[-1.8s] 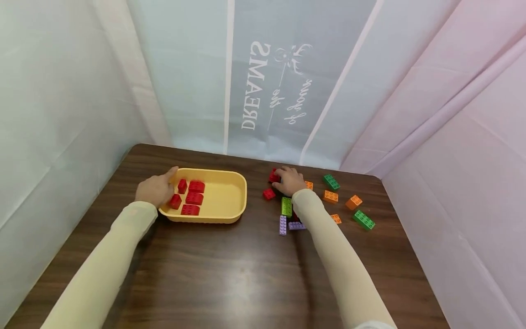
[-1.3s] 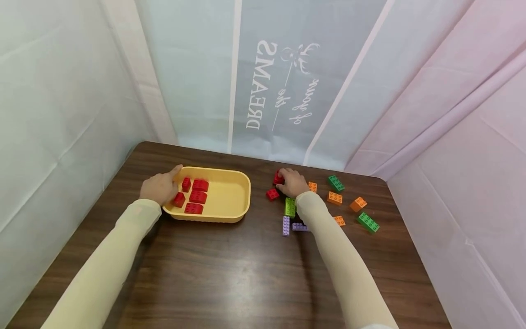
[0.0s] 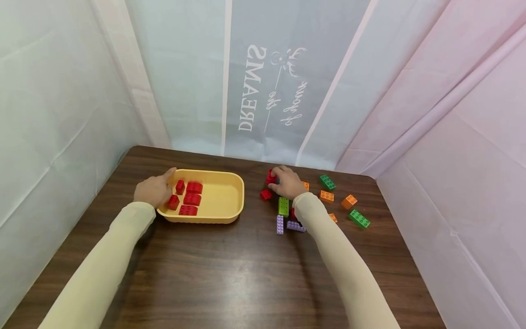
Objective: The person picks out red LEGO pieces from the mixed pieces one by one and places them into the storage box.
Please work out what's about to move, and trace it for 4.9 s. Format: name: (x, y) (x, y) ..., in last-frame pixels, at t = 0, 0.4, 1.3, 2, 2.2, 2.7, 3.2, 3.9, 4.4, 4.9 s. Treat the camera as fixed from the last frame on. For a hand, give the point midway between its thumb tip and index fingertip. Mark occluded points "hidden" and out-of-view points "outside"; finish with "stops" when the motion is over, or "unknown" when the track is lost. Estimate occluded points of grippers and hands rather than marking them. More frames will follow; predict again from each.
red rectangular LEGO brick: (271, 177) (267, 176) (252, 177) (238, 181) (233, 183) (219, 190) (210, 200) stops
right hand: (273, 181) (270, 182) (255, 184) (240, 188) (235, 190) (221, 197) (211, 206) (209, 209) (219, 198) (237, 189)

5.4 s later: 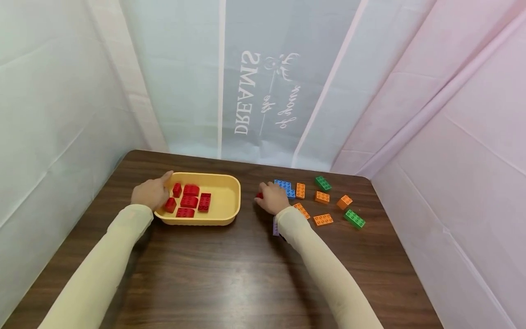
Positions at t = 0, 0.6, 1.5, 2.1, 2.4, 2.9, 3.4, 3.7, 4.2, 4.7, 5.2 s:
red square LEGO brick: (260, 196) (261, 196) (264, 187) (262, 181) (261, 180) (255, 179) (244, 176) (236, 177) (227, 179) (223, 185) (222, 192)
right hand: (261, 196) (264, 198) (269, 190) (268, 183) (266, 182) (259, 181) (250, 180) (241, 181) (232, 183) (228, 188) (227, 195)

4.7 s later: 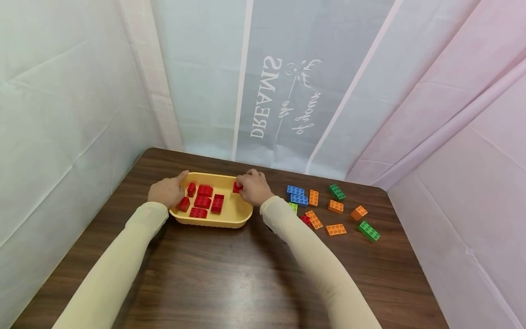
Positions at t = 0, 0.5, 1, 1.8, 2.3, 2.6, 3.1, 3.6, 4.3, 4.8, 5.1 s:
red square LEGO brick: (238, 187) (236, 194) (234, 198) stops
red square LEGO brick: (306, 220) (306, 220) (306, 220) (306, 220) (306, 220) (306, 220) (306, 220) (307, 221) (309, 216) (312, 209) (309, 207)
right hand: (242, 191) (241, 198) (240, 202) (236, 202) (253, 193) (272, 196) (305, 213) (308, 223) (310, 218) (314, 211) (311, 209)

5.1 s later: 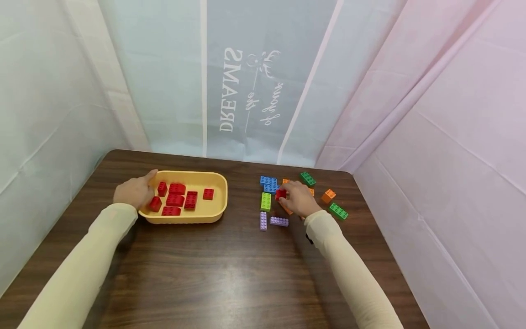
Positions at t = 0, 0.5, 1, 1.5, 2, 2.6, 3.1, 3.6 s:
red square LEGO brick: (280, 195) (271, 193) (259, 192) (250, 191) (241, 190) (228, 190) (215, 195) (206, 202)
right hand: (283, 196) (272, 194) (260, 194) (251, 194) (242, 192) (228, 192) (215, 198) (207, 204)

